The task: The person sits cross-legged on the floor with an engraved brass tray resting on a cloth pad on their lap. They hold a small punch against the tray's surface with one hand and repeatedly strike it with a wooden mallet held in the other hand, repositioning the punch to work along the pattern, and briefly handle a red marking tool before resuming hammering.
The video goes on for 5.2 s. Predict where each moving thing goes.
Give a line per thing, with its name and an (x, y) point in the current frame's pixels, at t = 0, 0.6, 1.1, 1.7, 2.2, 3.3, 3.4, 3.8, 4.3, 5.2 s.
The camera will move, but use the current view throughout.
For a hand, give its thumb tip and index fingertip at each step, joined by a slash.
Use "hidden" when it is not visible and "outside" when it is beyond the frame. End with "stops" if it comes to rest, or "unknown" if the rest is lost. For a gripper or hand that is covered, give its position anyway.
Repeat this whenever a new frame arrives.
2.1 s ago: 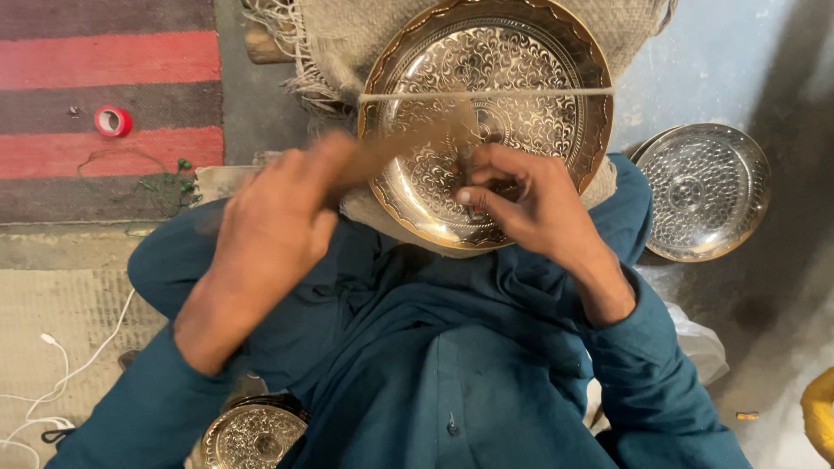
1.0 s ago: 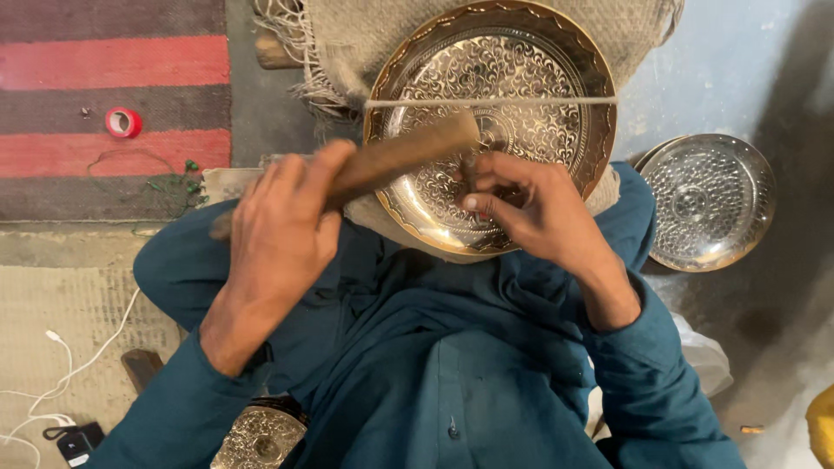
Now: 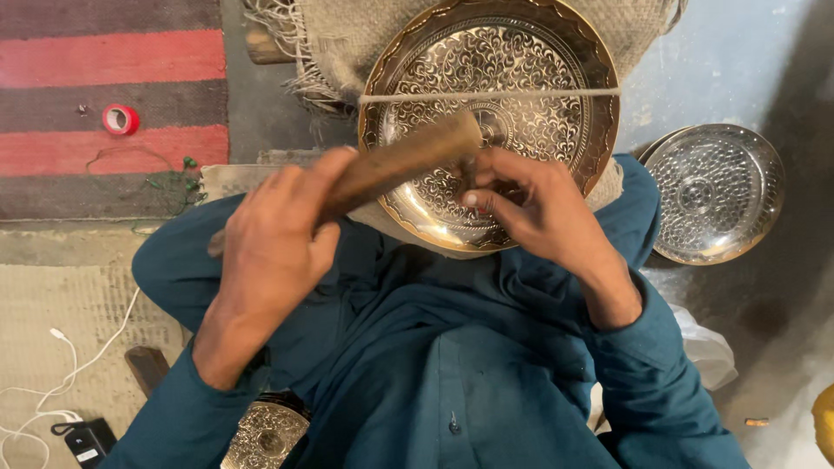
wooden stick mallet: (352, 182) (293, 203) (310, 237) (320, 178) (349, 211) (342, 210) (322, 200) (335, 199) (343, 196) (326, 193)
metal punch with red tape: (468, 173) (503, 154) (445, 181) (444, 185) (447, 187) (444, 182) stops
left hand: (330, 224)/(342, 151) (303, 259)/(284, 214) (337, 282)/(318, 254) (343, 249)/(310, 193) (323, 250)/(325, 183) (315, 254)/(317, 188) (319, 244)/(297, 187) (334, 247)/(318, 184) (324, 238)/(314, 171) (315, 242)/(295, 187)
right hand: (467, 199)/(467, 170) (490, 174)/(494, 162) (448, 204)/(435, 179) (453, 206)/(440, 180) (452, 206)/(440, 183) (452, 207)/(439, 181) (454, 204)/(443, 173) (451, 206)/(447, 180) (451, 206)/(440, 175) (454, 205)/(436, 175)

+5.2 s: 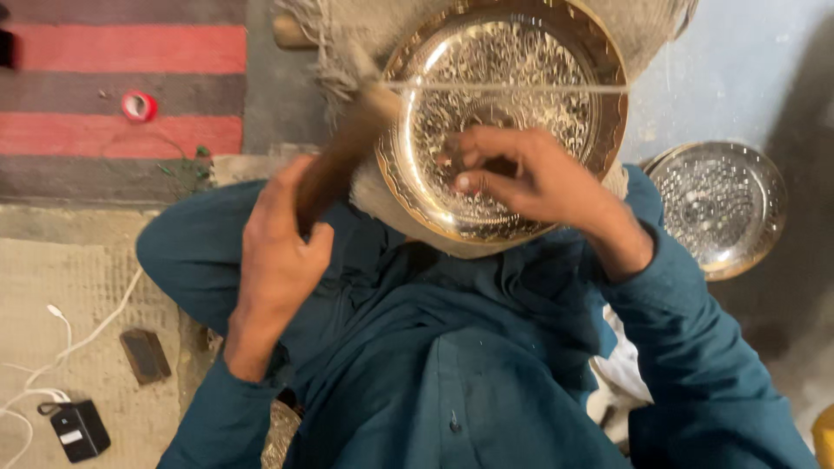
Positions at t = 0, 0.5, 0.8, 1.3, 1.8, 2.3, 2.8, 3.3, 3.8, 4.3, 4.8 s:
wooden stick mallet: (332, 169) (336, 195) (363, 196) (339, 182) (362, 196) (340, 207) (361, 190) (369, 130) (386, 113) (351, 141) (373, 115)
metal punch with red tape: (452, 162) (445, 176) (448, 178) (447, 177) (447, 177) (461, 150) (485, 152) (485, 153) (488, 151) (486, 153) (486, 145)
left hand: (318, 219)/(303, 158) (342, 241)/(316, 187) (345, 241)/(334, 173) (338, 232)/(323, 163) (327, 241)/(335, 172) (355, 260)/(335, 210) (350, 243)/(340, 183) (331, 173)/(358, 83) (336, 170)/(362, 77) (320, 142)/(374, 80) (336, 162)/(359, 75)
right hand: (458, 189)/(442, 159) (454, 202)/(439, 175) (457, 200)/(438, 174) (458, 200)/(432, 171) (461, 199)/(439, 179) (463, 173)/(452, 150) (474, 173)/(482, 152) (470, 172)/(482, 139) (472, 172)/(484, 138) (471, 171)/(484, 148) (476, 167)/(484, 143)

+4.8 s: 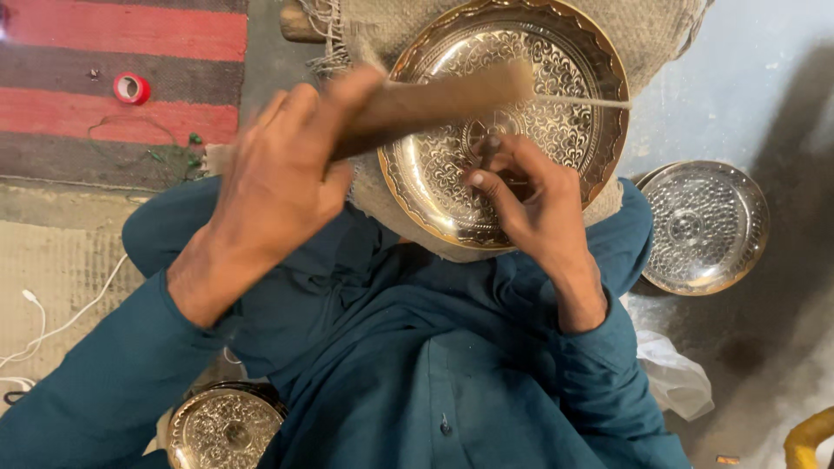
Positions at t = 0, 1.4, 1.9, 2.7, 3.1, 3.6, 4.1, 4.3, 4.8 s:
wooden stick mallet: (378, 117) (370, 141) (318, 143) (359, 168) (350, 159) (349, 158) (351, 139) (356, 144) (354, 134)
metal punch with red tape: (487, 154) (505, 142) (463, 146) stops
left hand: (337, 162)/(367, 77) (328, 193)/(351, 111) (339, 214)/(317, 177) (334, 206)/(347, 123) (320, 190)/(346, 114) (323, 191)/(342, 118) (333, 184)/(327, 102) (334, 188)/(337, 107) (341, 188)/(336, 111)
right hand: (476, 175)/(486, 152) (496, 162)/(501, 148) (463, 169)/(455, 137) (463, 175)/(461, 147) (464, 173)/(460, 146) stops

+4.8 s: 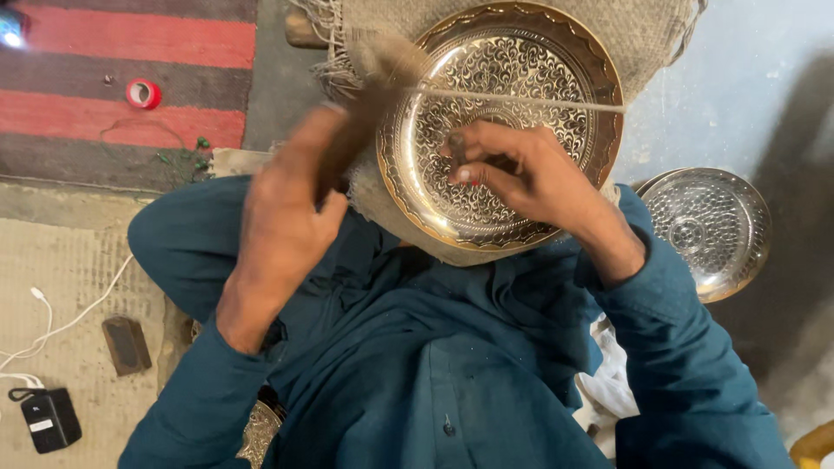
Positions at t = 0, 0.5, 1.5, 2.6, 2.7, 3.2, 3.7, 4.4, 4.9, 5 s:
wooden stick mallet: (349, 135) (343, 163) (304, 140) (359, 154) (359, 150) (360, 148) (346, 122) (320, 126) (356, 154) (354, 149)
metal punch with red tape: (457, 152) (456, 153) (491, 122) (453, 146) (453, 145) (454, 145) (455, 144) (459, 138) (455, 145) (454, 143)
left hand: (337, 189)/(331, 113) (314, 200)/(332, 125) (314, 203)/(287, 140) (344, 210)/(331, 136) (338, 199)/(330, 126) (334, 188)/(341, 112) (336, 178)/(328, 105) (323, 186)/(301, 113) (329, 200)/(342, 124) (333, 188)/(326, 104)
right hand: (461, 175)/(448, 152) (461, 175)/(449, 157) (481, 147)/(485, 136) (457, 167)/(443, 144) (456, 164)/(444, 142) (459, 164)/(449, 144) (460, 162)/(445, 141) (461, 162)/(447, 139) (457, 166)/(452, 151) (456, 164)/(447, 143)

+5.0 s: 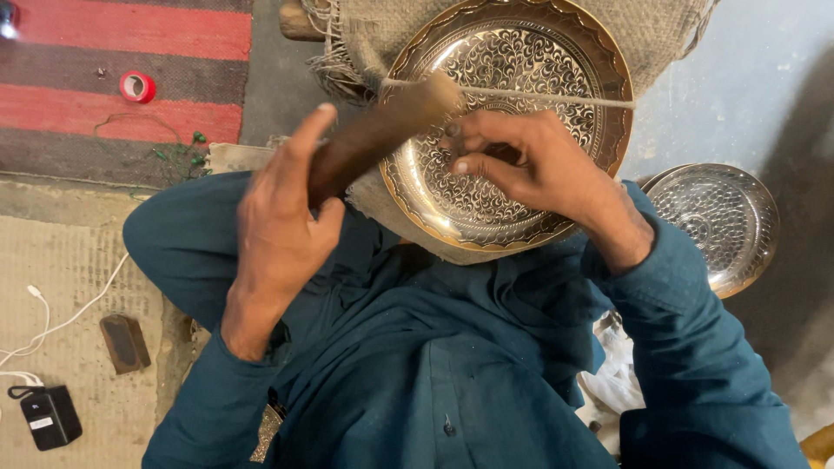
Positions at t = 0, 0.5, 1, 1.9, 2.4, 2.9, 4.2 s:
wooden stick mallet: (352, 151) (346, 127) (344, 154) (353, 142) (369, 143) (369, 141) (336, 127)
left hand: (330, 191)/(322, 105) (321, 186)/(330, 112) (311, 184)/(330, 114) (339, 197)/(324, 121) (342, 189)/(341, 105) (346, 185)/(351, 104) (323, 174)/(309, 106)

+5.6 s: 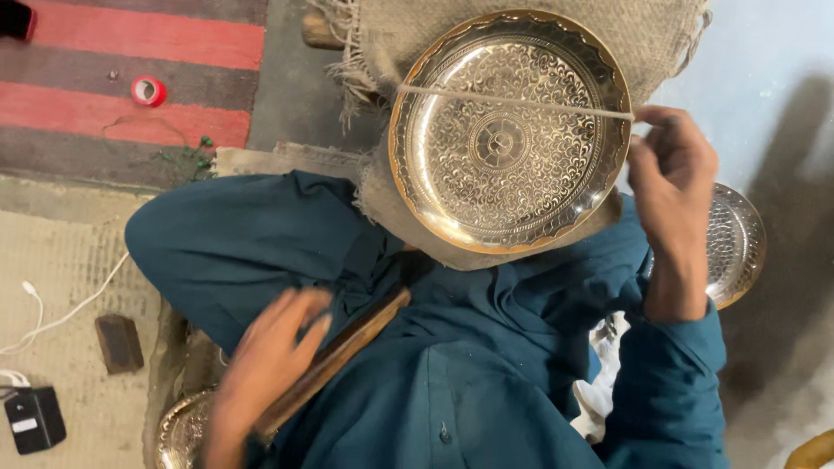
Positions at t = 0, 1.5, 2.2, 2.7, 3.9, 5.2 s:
wooden stick mallet: (331, 362) (331, 362) (331, 362) (331, 362) (308, 173) (310, 102)
metal punch with red tape: (648, 141) (643, 187) (601, 196) (657, 133) (445, 151) (449, 151)
engraved brass tray: (509, 133) (509, 133) (499, 123) (501, 109) stops
left hand: (329, 324)/(326, 304) (462, 309)/(476, 262) (381, 122)/(379, 118) (381, 186)/(381, 183) (295, 216)/(300, 163) (300, 132)/(343, 61)
right hand: (634, 136)/(633, 124) (644, 174)/(644, 165) (601, 191)/(616, 184) (640, 122)/(660, 118) (443, 168)/(440, 144) (441, 169)/(439, 142)

